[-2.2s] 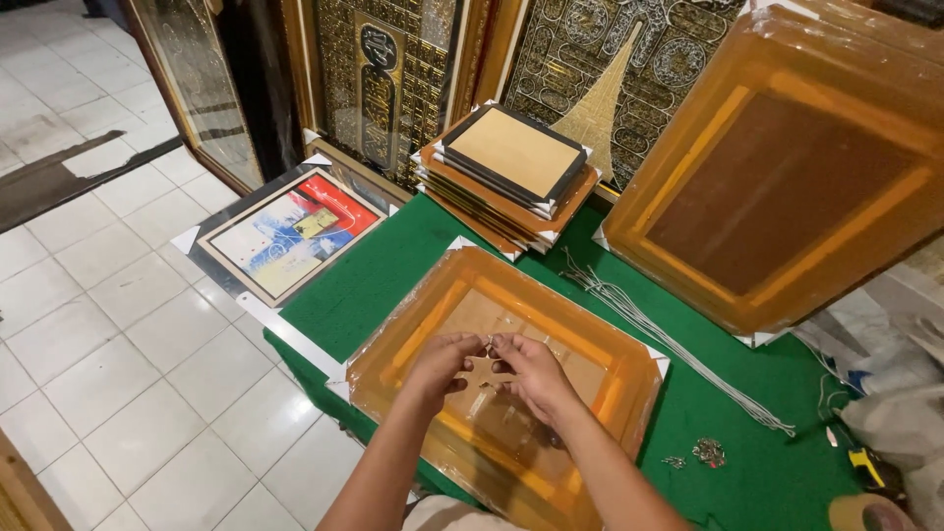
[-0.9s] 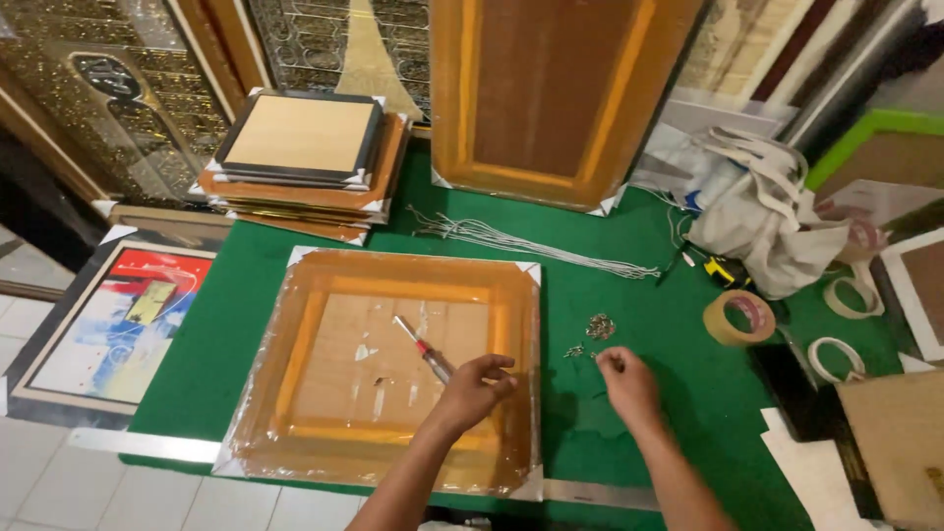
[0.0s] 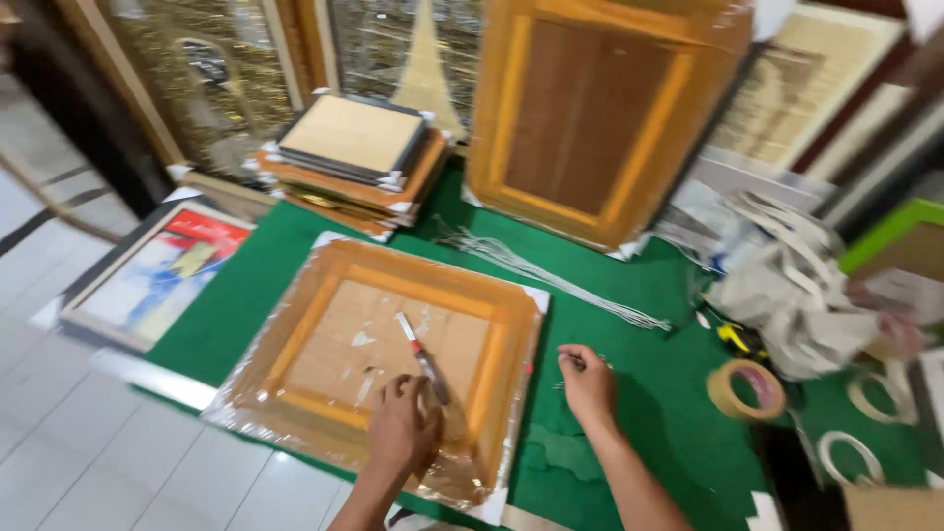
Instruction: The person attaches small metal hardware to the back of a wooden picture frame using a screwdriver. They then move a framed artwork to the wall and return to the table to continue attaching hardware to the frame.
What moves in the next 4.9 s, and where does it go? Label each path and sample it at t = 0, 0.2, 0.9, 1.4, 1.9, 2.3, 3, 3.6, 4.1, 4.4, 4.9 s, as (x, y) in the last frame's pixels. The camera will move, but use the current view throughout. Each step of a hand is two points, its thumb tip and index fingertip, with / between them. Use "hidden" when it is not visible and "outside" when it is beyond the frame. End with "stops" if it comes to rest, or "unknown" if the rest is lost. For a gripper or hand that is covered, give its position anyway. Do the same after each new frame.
small metal hanger hardware: hidden hidden hidden (349, 356) (313, 320) (308, 336) (319, 342) (364, 347) (550, 379) hidden hidden
left hand: (438, 406)/(426, 380) (408, 423)/(362, 388) (345, 386)/(347, 375) (348, 363)/(350, 356) (305, 328)/(317, 320) (297, 340)/(311, 331) (317, 347)/(314, 344) (341, 336)/(359, 351) (503, 391)/(510, 379) (563, 438)/(549, 368) (519, 376)/(511, 348)
right hand: (565, 357)/(559, 351) (461, 358)/(450, 353) (385, 369)/(374, 379) (375, 365)/(382, 371) (314, 317)/(329, 290) (308, 338)/(315, 301) (322, 347)/(336, 319) (374, 350)/(391, 332) (552, 378)/(560, 372) (599, 364)/(612, 359) (616, 350)/(613, 358)

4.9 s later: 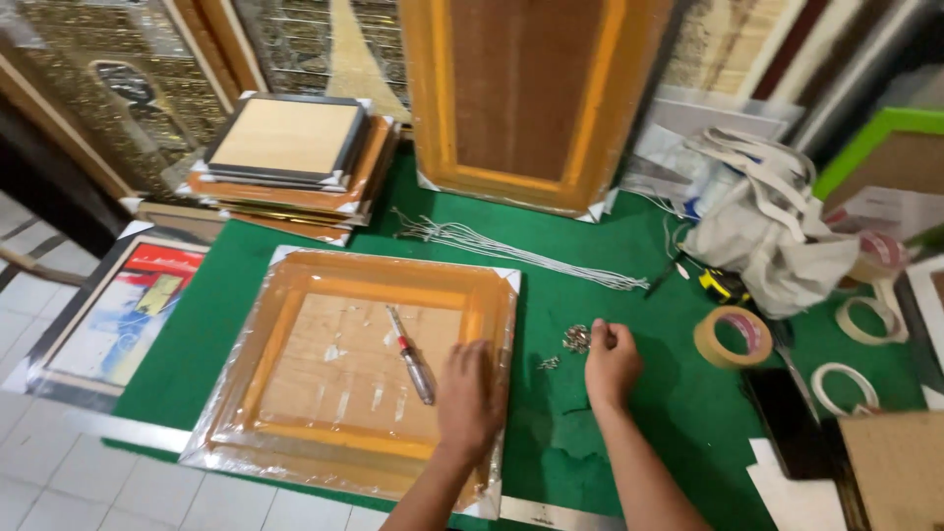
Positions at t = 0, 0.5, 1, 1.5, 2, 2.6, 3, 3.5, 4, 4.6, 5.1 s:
black-framed abstract painting with orange and blue on white: (366, 369) (366, 369) (366, 369) (366, 369) (366, 369) (359, 370) (287, 374) (125, 299) (84, 271) (149, 253) (212, 226)
screwdriver with red collar: (410, 354) (409, 358) (486, 364) (667, 459) (656, 382) (655, 402) stops
left hand: (500, 371)/(488, 343) (379, 414)/(378, 401) (398, 359)/(406, 353) (595, 428)/(599, 412) (548, 390)/(547, 379) (465, 519)/(441, 440) outside/(312, 470) outside outside outside (66, 173)/(71, 114)
right hand: (601, 322)/(599, 331) (385, 368)/(408, 359) (472, 373)/(481, 369) (648, 467)/(666, 461) (640, 383)/(652, 377) (495, 326)/(500, 341) (437, 284)/(445, 273) (120, 248)/(147, 219) (48, 84)/(89, 84) (179, 135)/(259, 125) (426, 166)/(538, 153)

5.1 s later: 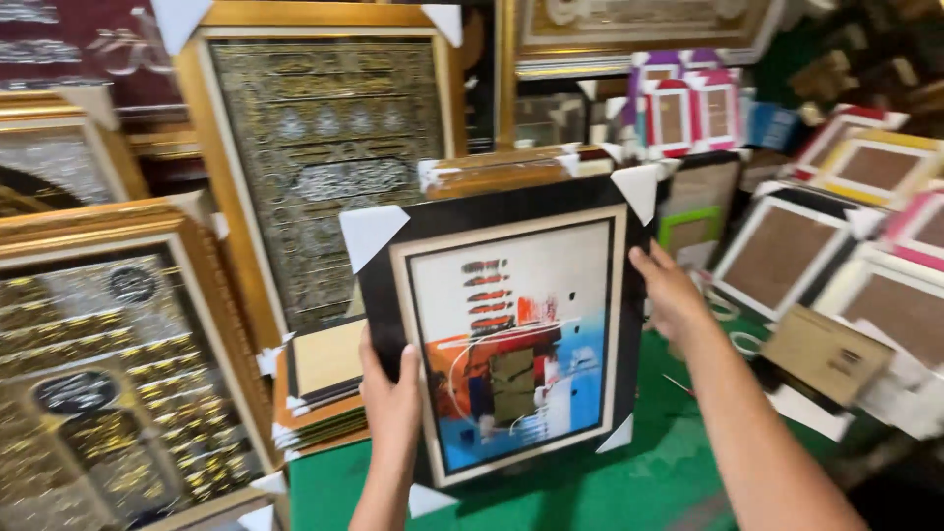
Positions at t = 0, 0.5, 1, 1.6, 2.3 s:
black-framed abstract painting with orange and blue on white: (513, 342) (597, 248) (555, 239) (523, 244) (526, 248)
left hand: (409, 350)/(373, 322) (517, 276)/(458, 239) (494, 240)/(447, 233) (455, 228)/(432, 229) (461, 246)/(432, 239)
right hand: (634, 251)/(648, 241) (716, 181)/(735, 171) (625, 193)/(631, 186) (581, 194)/(586, 188) (579, 217)/(585, 209)

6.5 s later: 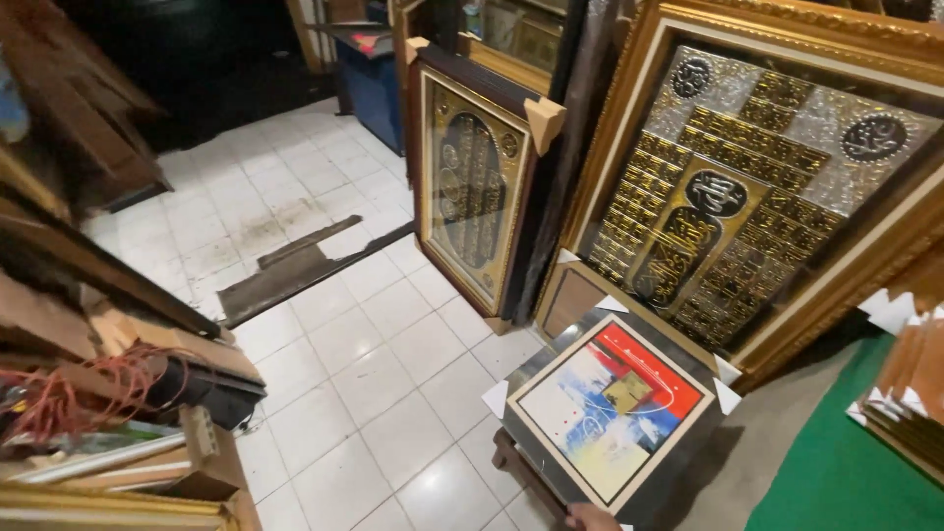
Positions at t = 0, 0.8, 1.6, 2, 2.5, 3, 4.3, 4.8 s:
black-framed abstract painting with red top band: (609, 409) (607, 421) (609, 420) (610, 417) (608, 421) (604, 416) (773, 180) outside
left hand: (426, 519)/(421, 522) (526, 363)/(521, 356) (520, 346)/(497, 322) (512, 339)/(507, 337) (506, 329)/(504, 339) (529, 344)/(522, 362) (683, 182)/(657, 150) outside
right hand: (573, 480)/(574, 494) (649, 468)/(647, 472) (665, 471)/(678, 484) (661, 469)/(675, 491) (668, 472)/(664, 490) (674, 468)/(665, 501) (890, 243)/(871, 269) outside

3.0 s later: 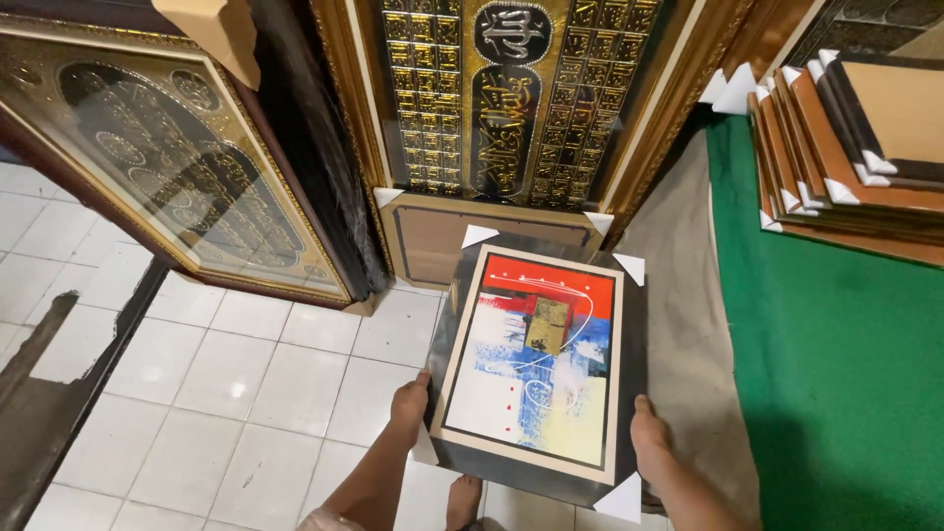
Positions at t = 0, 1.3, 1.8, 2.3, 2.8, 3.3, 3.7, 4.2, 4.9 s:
black-framed abstract painting with red top band: (535, 360) (640, 4) outside outside outside outside outside outside outside
left hand: (426, 368)/(429, 386) (593, 106)/(477, 43) unknown
right hand: (645, 393)/(648, 421) outside unknown

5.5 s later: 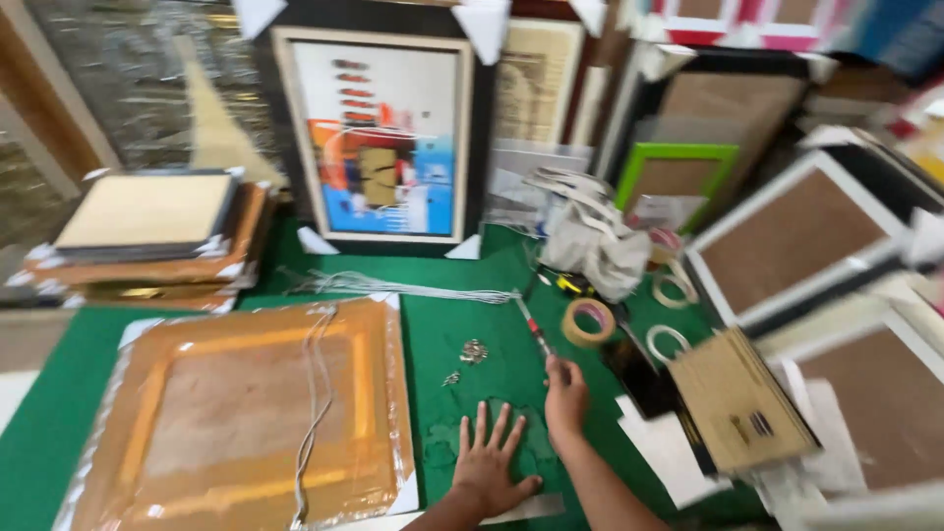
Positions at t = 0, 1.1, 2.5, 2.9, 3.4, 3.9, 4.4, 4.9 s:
screwdriver with red collar: (538, 335) (381, 278) (334, 268) (331, 268) stops
left hand: (544, 483)/(525, 417) (350, 345)/(334, 316) (362, 336)/(343, 315) stops
right hand: (552, 358)/(549, 364) (393, 267)/(399, 272) (328, 256)/(343, 253) (323, 258)/(338, 254) (322, 256)/(338, 253) (321, 253)/(337, 251) (318, 260)/(329, 254) (327, 263)/(327, 256)

